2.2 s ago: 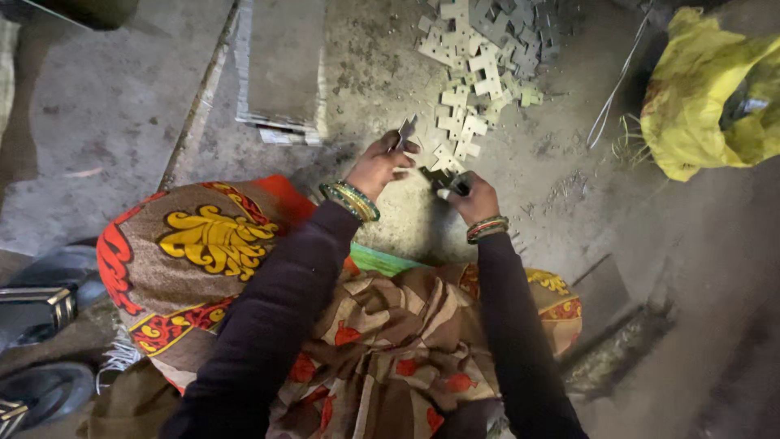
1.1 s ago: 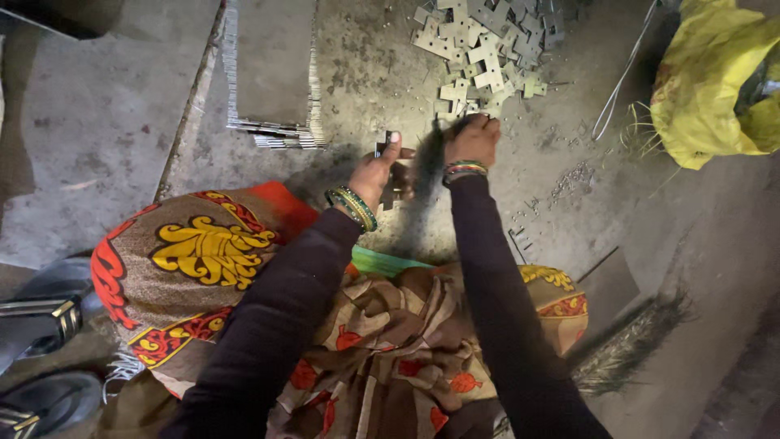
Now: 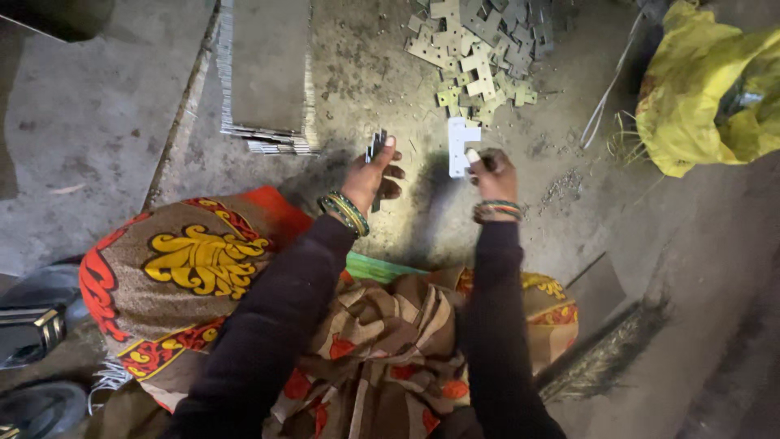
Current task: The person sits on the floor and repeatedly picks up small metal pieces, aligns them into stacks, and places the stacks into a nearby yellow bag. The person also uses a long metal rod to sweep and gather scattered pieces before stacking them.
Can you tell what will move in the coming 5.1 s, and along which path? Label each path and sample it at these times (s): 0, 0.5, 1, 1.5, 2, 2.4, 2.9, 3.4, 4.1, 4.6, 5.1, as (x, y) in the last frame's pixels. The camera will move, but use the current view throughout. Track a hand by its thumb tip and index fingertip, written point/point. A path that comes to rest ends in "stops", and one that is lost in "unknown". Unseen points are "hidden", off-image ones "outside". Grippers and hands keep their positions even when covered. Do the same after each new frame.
stack of notched metal plates: (377, 156) (389, 146) (379, 142) (375, 145) (378, 153) (375, 153) (386, 164) (384, 163) (374, 158) (359, 145) (363, 139)
pile of loose metal plates: (478, 49) (478, 49) (475, 23) (480, 53) (504, 96) stops
left hand: (390, 141)/(400, 160) (400, 140)/(413, 151) (392, 133)/(396, 147) (389, 139)/(392, 148) (388, 134)/(396, 142) (382, 131)/(396, 150) (400, 148)/(409, 168) (393, 141)/(400, 154) (372, 123)/(397, 142) (366, 118)/(383, 134) (367, 123)/(381, 133)
right hand: (471, 159)/(476, 151) (472, 78)/(485, 58) outside (470, 117)/(460, 104) (448, 157)/(453, 139) (430, 166)/(448, 158) (459, 212)/(471, 199) (422, 177)/(445, 160) (430, 149)/(439, 140) (407, 156)/(425, 137) (416, 105)/(422, 82)

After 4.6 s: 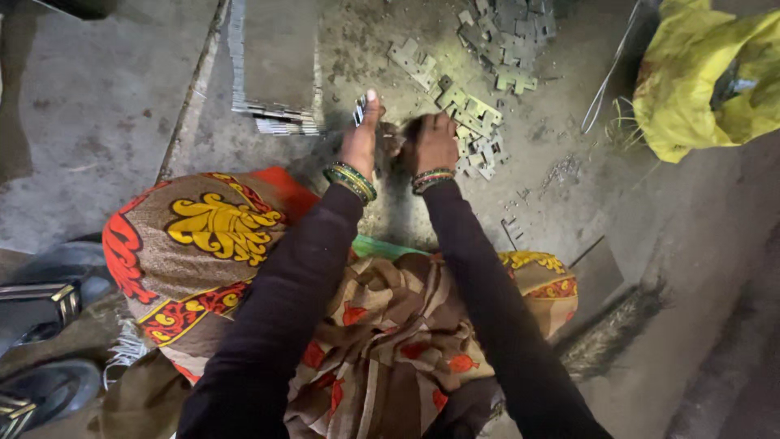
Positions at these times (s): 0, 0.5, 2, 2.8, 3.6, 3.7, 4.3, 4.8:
stack of notched metal plates: (366, 126) (369, 121) (393, 145) (406, 160) (415, 156) (413, 154) (411, 153) (406, 143)
left hand: (373, 97)/(387, 116) (373, 104)/(385, 117) (404, 117)/(408, 130) (413, 119)/(431, 138) (419, 122)/(434, 136) (420, 121)/(433, 135) (421, 126)/(430, 138) (416, 116)/(425, 127)
right hand: (409, 140)/(426, 122) (418, 89)/(424, 67) (446, 136)/(459, 124) (470, 170)/(483, 148) (491, 169)/(495, 143) (496, 173)/(498, 152) (483, 184)/(493, 169) (492, 132)/(499, 119)

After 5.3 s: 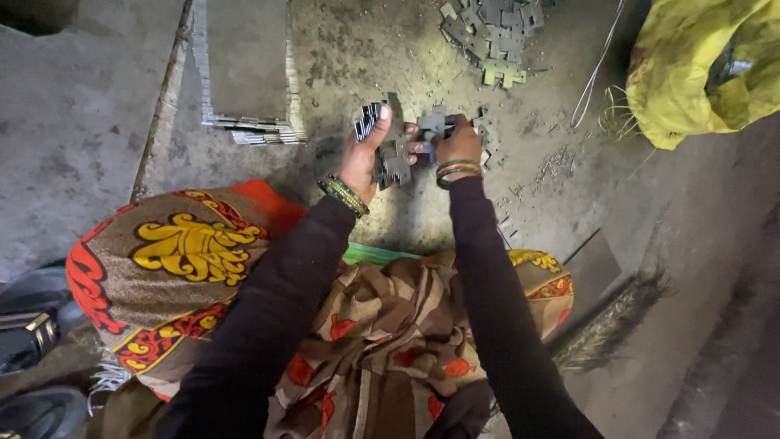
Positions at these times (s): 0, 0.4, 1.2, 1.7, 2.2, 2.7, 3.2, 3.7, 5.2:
stack of notched metal plates: (385, 139) (391, 138) (401, 152) (397, 155) (410, 154) (399, 154) (399, 159) (396, 151) (395, 125)
notched metal plate: (435, 129) (407, 126) hidden hidden hidden hidden hidden hidden hidden
notched metal plate: hidden hidden (486, 153) (434, 150) (416, 152) hidden hidden hidden hidden
left hand: (383, 108)/(400, 111) (385, 114)/(401, 115) (402, 126)/(417, 137) (405, 129)/(417, 136) (397, 124)/(426, 129) (411, 133)/(420, 134) (405, 130)/(420, 139) (408, 131)/(410, 127) (377, 113)/(402, 114)
right hand: (435, 133)/(447, 113) (456, 155)/(474, 128) (489, 167)/(497, 147) (445, 152)/(452, 141) (484, 177)/(509, 161) (471, 179)/(498, 179) (446, 166)/(457, 144) (478, 149)/(486, 143) (473, 69)/(483, 53)

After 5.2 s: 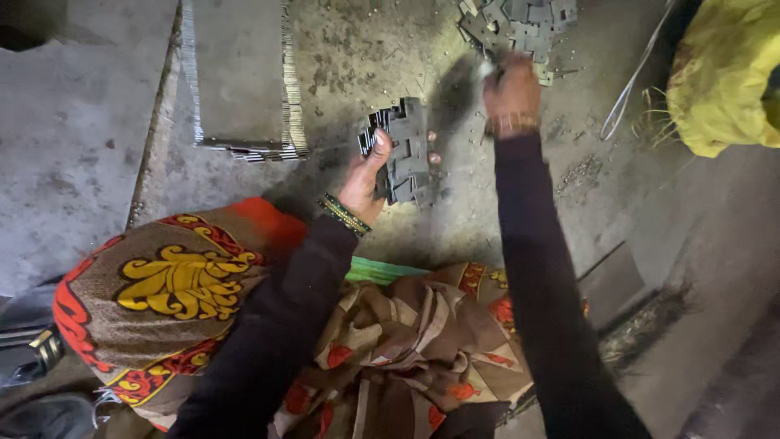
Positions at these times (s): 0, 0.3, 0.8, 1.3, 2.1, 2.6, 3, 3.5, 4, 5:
stack of notched metal plates: (397, 149) (396, 137) (399, 143) (397, 146) (398, 162) (404, 174) (395, 157) (398, 153) (387, 146) (378, 135)
pile of loose metal plates: (518, 27) (518, 27) (512, 5) (508, 40) stops
left hand: (378, 138)/(407, 134) (383, 128)/(412, 112) (384, 123)/(416, 118) (378, 124)/(415, 115) (403, 144)/(421, 137) (407, 149)/(423, 148) (407, 150)/(405, 129) (401, 143)/(404, 127) (387, 132)/(396, 118) (357, 116)/(385, 104)
right hand: (489, 76)/(501, 58) (494, 92)/(497, 67) (493, 37)/(515, 1) (462, 157)/(469, 115) (495, 171)/(512, 158) (459, 183)/(469, 161) (484, 180)/(494, 169) (484, 137)/(475, 108) (454, 158)/(439, 139) (470, 145)/(481, 142)

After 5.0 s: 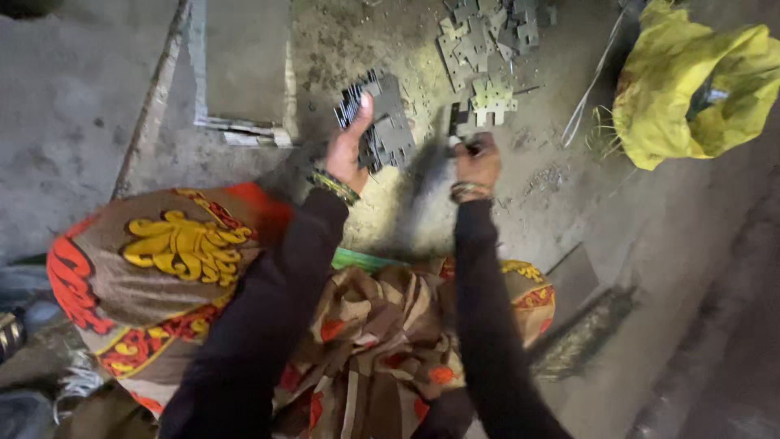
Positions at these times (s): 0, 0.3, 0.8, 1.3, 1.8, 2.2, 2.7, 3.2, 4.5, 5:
stack of notched metal plates: (378, 119) (373, 143) (378, 218) (392, 224) (387, 209) (405, 207) (408, 203) (403, 197) outside outside
notched metal plate: hidden hidden (381, 217) (455, 210) hidden hidden hidden hidden hidden hidden
left hand: (362, 98)/(383, 93) (348, 107)/(370, 94) (328, 164)/(360, 153) (373, 167)/(391, 173) (390, 171)/(393, 157) (385, 213)/(355, 147) (382, 214)/(383, 159) (383, 206)/(385, 161) (264, 22)/outside outside
right hand: (453, 145)/(462, 142) (364, 185)/(374, 173) (411, 216)/(414, 204) (472, 213)/(471, 203) (407, 192)/(420, 169) (401, 214)/(417, 174) (387, 210)/(431, 175) (380, 207)/(417, 176) (285, 17)/outside outside

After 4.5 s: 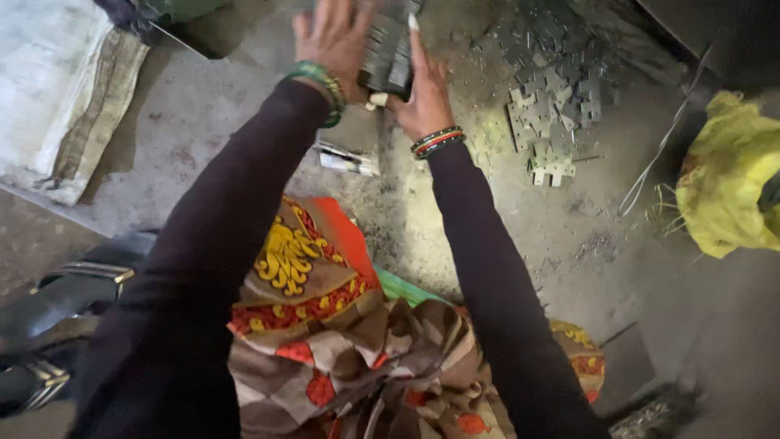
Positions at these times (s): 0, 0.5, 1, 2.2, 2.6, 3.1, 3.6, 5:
stack of notched metal plates: (389, 51) (380, 12) (393, 21) stops
pile of loose metal plates: (555, 104) (555, 104) (555, 104) (543, 116) (528, 120) (540, 123) (534, 136) (535, 118)
left hand: (370, 102)/(367, 7) (374, 62)/(358, 15) (428, 93)/(423, 24) (470, 221)/(473, 205) (466, 218)/(468, 202) (459, 226)/(458, 213) (461, 219)/(455, 209) (445, 154)/(446, 150)
right hand: (387, 100)/(424, 21) (378, 51)/outside (462, 221)/(467, 193) (542, 81)/(579, 59) (519, 58)/(549, 29) (486, 154)/(511, 120) (495, 153)/(497, 126) (467, 94)/(488, 78)

